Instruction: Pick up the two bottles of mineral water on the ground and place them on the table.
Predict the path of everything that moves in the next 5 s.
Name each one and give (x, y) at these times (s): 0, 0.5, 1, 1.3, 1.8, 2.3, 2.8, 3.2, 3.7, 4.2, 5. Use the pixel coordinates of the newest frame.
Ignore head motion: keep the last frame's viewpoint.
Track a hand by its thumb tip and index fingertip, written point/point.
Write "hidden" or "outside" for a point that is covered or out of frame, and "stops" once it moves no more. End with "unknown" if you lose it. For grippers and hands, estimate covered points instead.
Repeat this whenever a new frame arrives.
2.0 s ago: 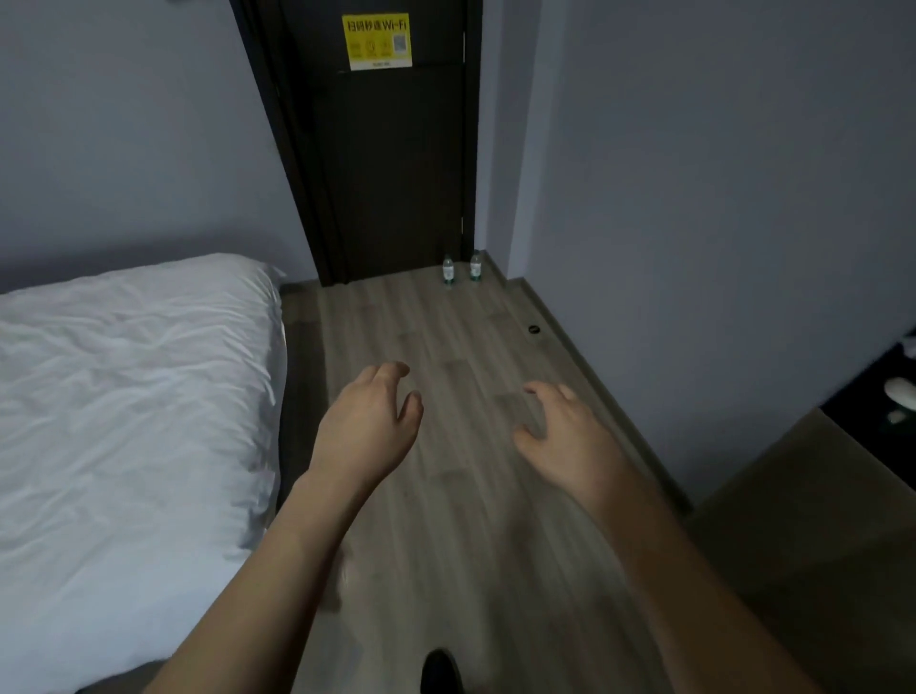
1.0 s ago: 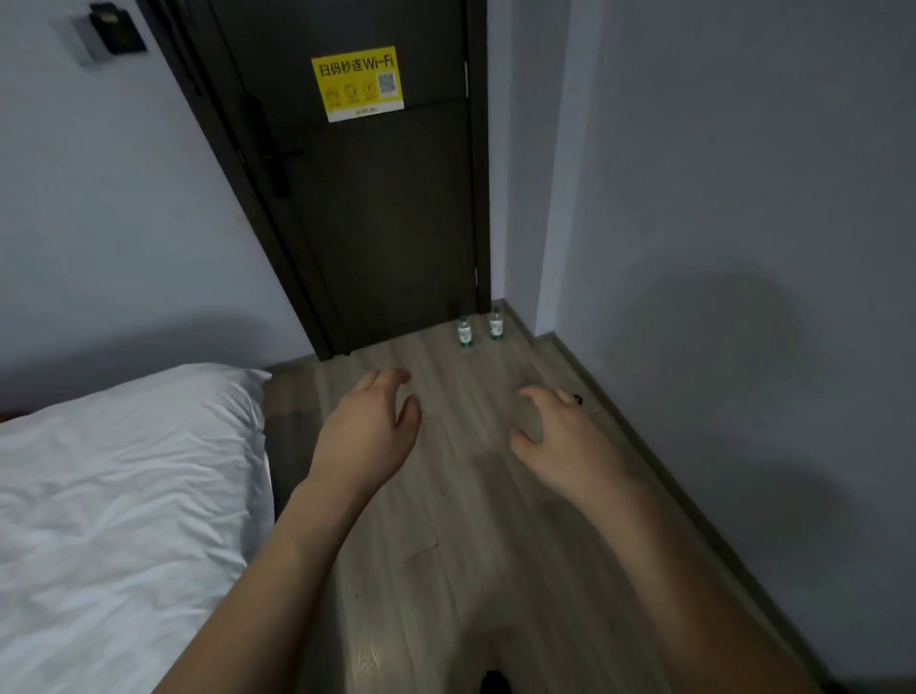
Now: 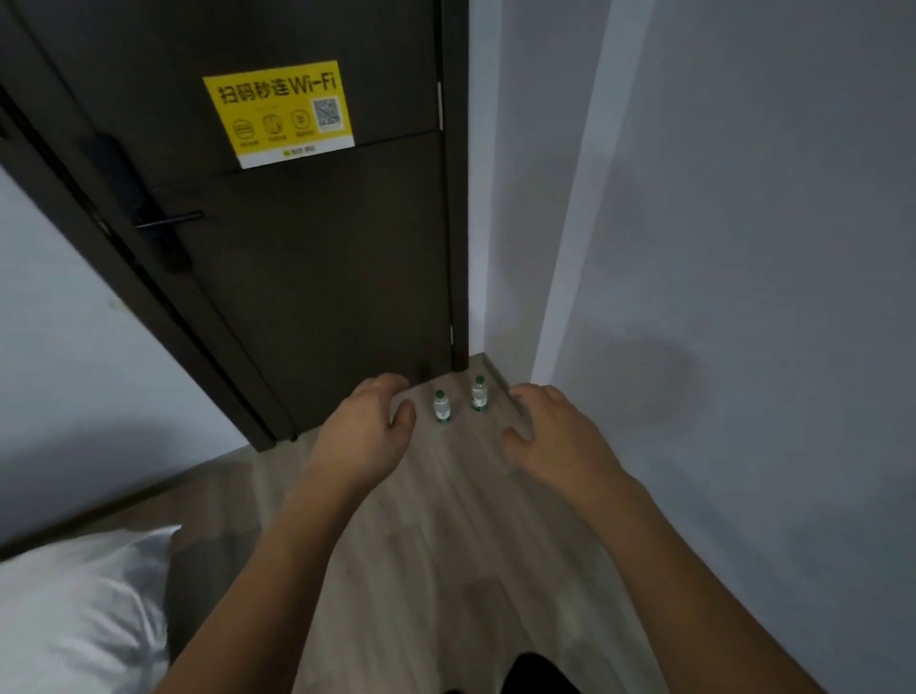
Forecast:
green-capped water bottle: (442, 406) (442, 406) (442, 406) (442, 406) (446, 407) (447, 377) (460, 237) (480, 212) (505, 218) (589, 269) outside
green-capped water bottle: (479, 393) (479, 393) (479, 393) (479, 393) (482, 398) (480, 377) (504, 258) (526, 247) (559, 262) (636, 323) outside
left hand: (408, 398)/(404, 376) (440, 278)/(434, 271) (435, 294)/(428, 291) (450, 371)/(444, 363) (446, 396)/(440, 387) (450, 360)/(445, 358) (463, 199)/(456, 195) (486, 162)/(480, 159) (520, 167)/(510, 165) (609, 216)/(600, 211) outside
right hand: (503, 421)/(508, 381) (496, 286)/(502, 280) (486, 295)/(490, 290) (481, 364)/(488, 351) (475, 389)/(480, 384) (474, 354)/(482, 353) (499, 216)/(510, 216) (525, 201)/(535, 197) (559, 211)/(570, 210) (646, 265)/(661, 267) outside

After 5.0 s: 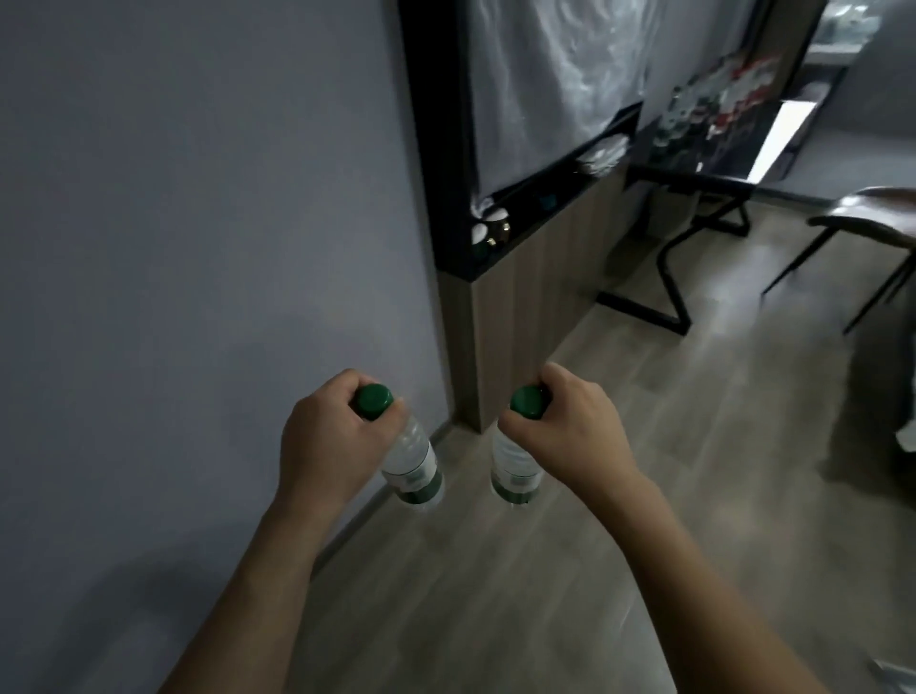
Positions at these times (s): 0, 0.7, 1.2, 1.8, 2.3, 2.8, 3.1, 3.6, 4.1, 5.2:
green-capped water bottle: (408, 458) (725, 269) (790, 169) (885, 113) outside outside outside outside outside (853, 10)
green-capped water bottle: (517, 455) (772, 324) (828, 226) (906, 164) outside outside outside outside outside (831, 48)
left hand: (399, 404)/(381, 412) (713, 264)/(696, 263) (778, 179)/(762, 180) (862, 126)/(852, 124) outside outside outside outside (907, 46)/(900, 45) (824, 39)/(815, 40)
right hand: (505, 414)/(534, 411) (768, 292)/(787, 295) (836, 205)/(855, 208) (907, 153)/outside outside outside outside outside outside (822, 49)/(822, 48)

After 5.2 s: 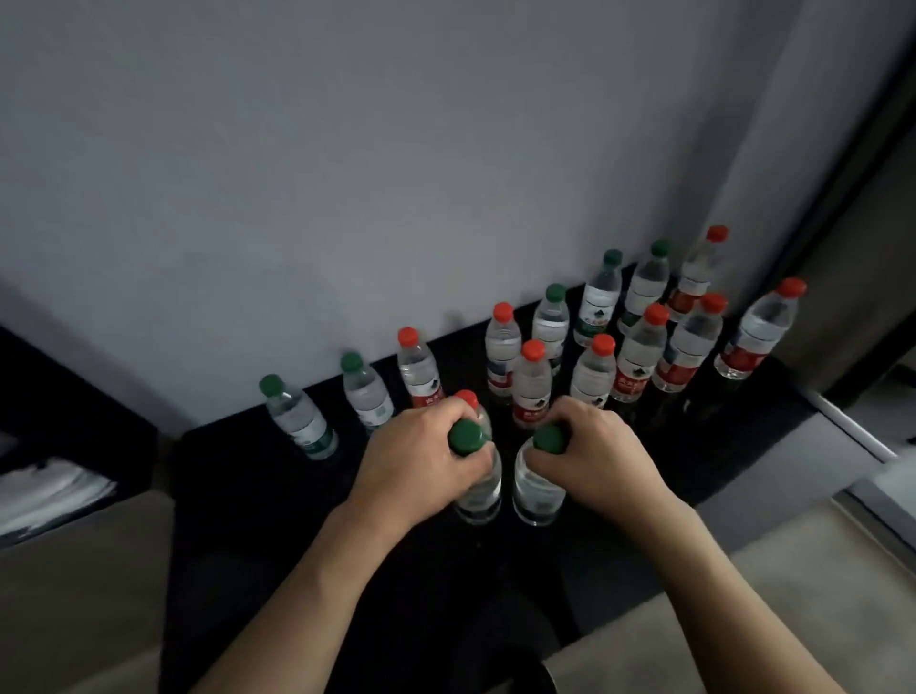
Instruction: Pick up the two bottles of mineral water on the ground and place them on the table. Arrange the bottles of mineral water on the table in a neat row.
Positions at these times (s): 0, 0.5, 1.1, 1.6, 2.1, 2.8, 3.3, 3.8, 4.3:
green-capped water bottle: (477, 479) (301, 512) (308, 502) (330, 545) (354, 588) (359, 578) (375, 590) (372, 603) (263, 591)
green-capped water bottle: (540, 479) (403, 480) (387, 462) (384, 457) (384, 456) (389, 463) (395, 473) (396, 476) (316, 459)
left hand: (494, 448)/(474, 433) (312, 474)/(296, 471) (307, 469)/(293, 470) (314, 476)/(303, 479) (314, 477)/(308, 483) (312, 471)/(288, 480) (329, 486)/(305, 484) (316, 490)/(300, 498) (186, 461)/(157, 483)
right hand: (527, 455)/(548, 438) (370, 458)/(384, 441) (352, 442)/(359, 432) (355, 444)/(367, 438) (358, 447)/(365, 440) (358, 446)/(366, 430) (365, 457)/(384, 442) (369, 470)/(387, 444) (270, 433)/(293, 417)

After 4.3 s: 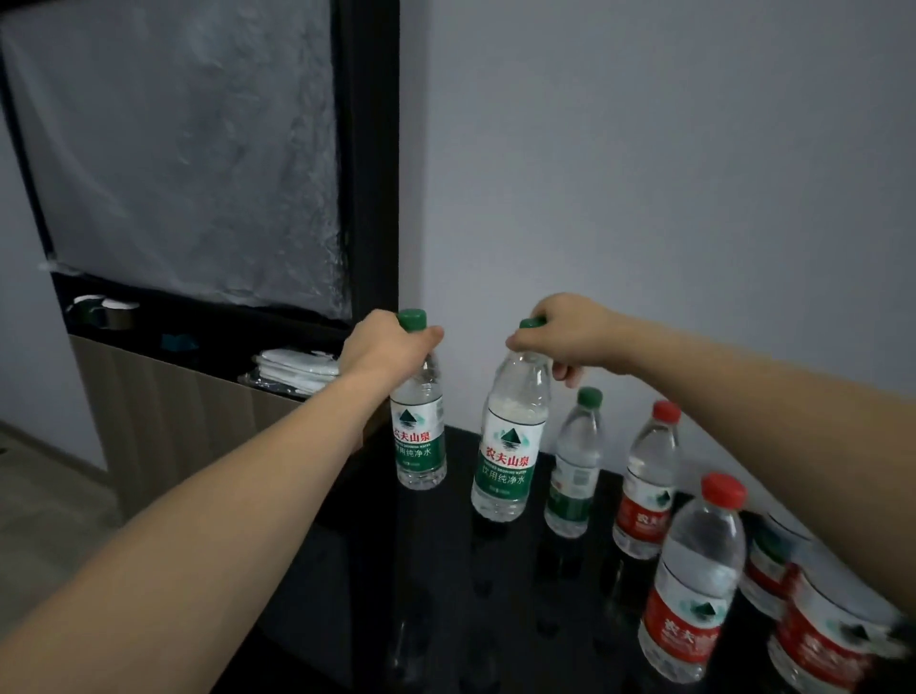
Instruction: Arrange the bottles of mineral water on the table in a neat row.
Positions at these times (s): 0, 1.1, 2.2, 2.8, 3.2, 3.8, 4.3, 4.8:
green-capped water bottle: (417, 409) (420, 379) (420, 368) (414, 371) (424, 366) stops
green-capped water bottle: (511, 428) (444, 373) (438, 375) (456, 386) stops
left hand: (440, 325)/(410, 336) (431, 326)/(417, 333) (419, 392)/(410, 367) (415, 375)/(409, 361) (493, 353)/(464, 315) (508, 364)/(482, 336) (510, 356)/(505, 334) (513, 367)/(506, 347)
right hand: (510, 341)/(533, 349) (444, 337)/(455, 336) (438, 338)/(449, 336) (495, 293)/(510, 277) (621, 328)/(629, 316) (674, 375)/(680, 369) (564, 385)/(589, 392) (555, 392)/(583, 393)

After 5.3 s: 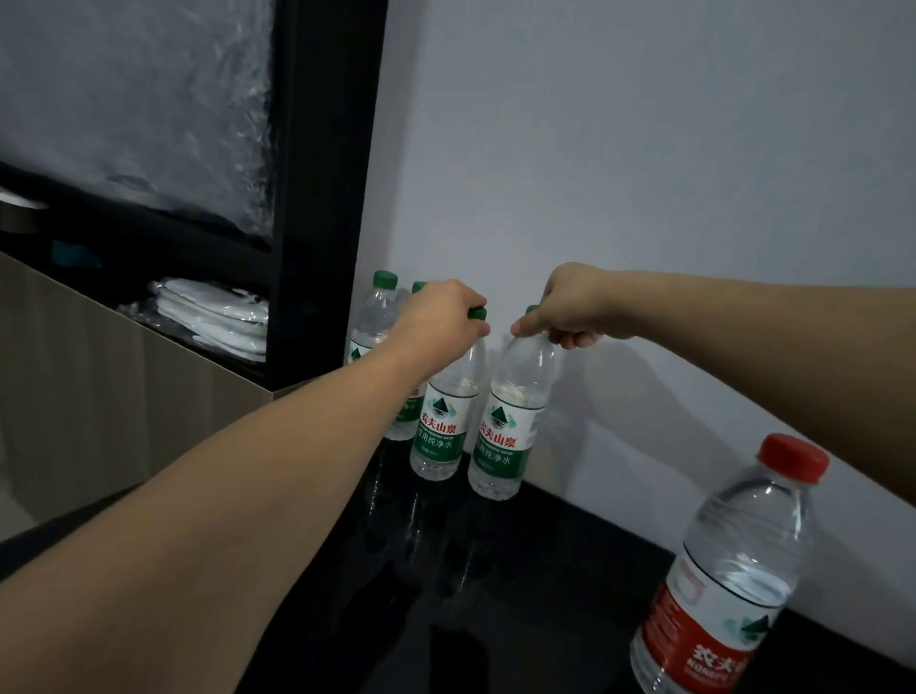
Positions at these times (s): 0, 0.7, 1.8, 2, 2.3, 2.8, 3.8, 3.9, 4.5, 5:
green-capped water bottle: (514, 409) (502, 407) (487, 406) (502, 416) stops
red-capped water bottle: outside outside outside outside outside outside outside outside (825, 573) (623, 249)
left hand: (486, 324)/(479, 314) (477, 314)/(468, 322) (471, 317)/(462, 328) (475, 319)/(468, 280) (537, 243)/(505, 217) unknown
right hand: (513, 332)/(544, 328) (504, 336)/(534, 334) (489, 339)/(519, 340) (524, 305)/(554, 294) (676, 210)/(699, 210) unknown

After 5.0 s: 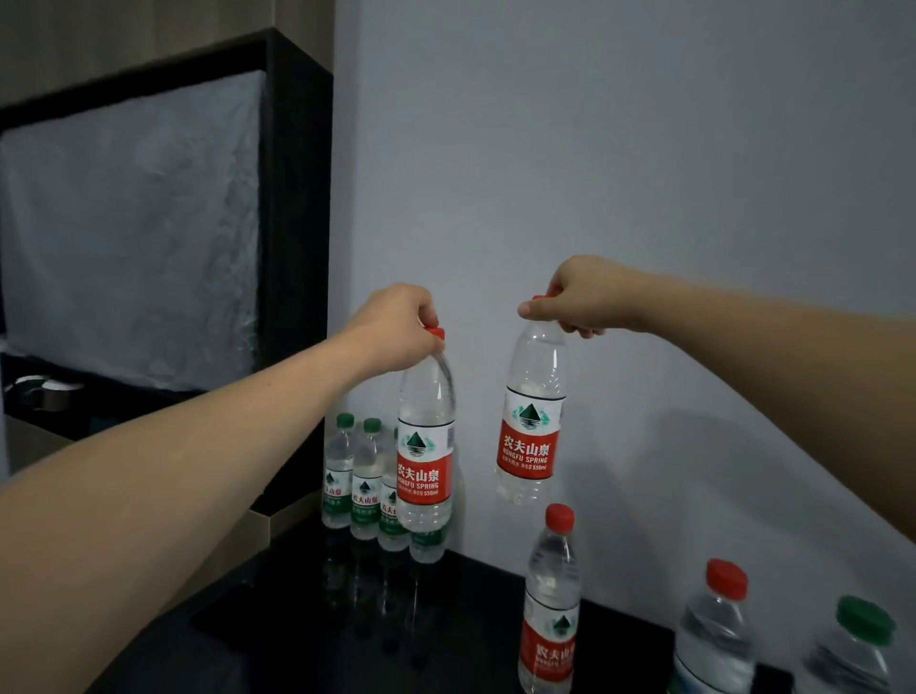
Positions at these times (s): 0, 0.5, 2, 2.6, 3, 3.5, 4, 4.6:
red-capped water bottle: (425, 436) (465, 475) (461, 507) stops
red-capped water bottle: (532, 408) (519, 473) (493, 515) (500, 513) stops
red-capped water bottle with a picture label: (713, 637) (713, 637) (713, 637) (713, 637) (713, 637) (713, 637) (695, 667) (691, 671)
left hand: (440, 343)/(433, 332) (476, 410)/(471, 403) (469, 448)/(466, 448) (475, 428)/(472, 414) (544, 443)/(537, 429) (572, 497)/(559, 488) (576, 512)/(567, 488) (572, 520)/(567, 494)
right hand: (520, 305)/(569, 327) (509, 405)/(532, 408) (486, 461)/(506, 463) (542, 415)/(559, 403) (688, 486)/(698, 459) (721, 564)/(743, 571) (684, 577)/(724, 590) (674, 565)/(724, 584)

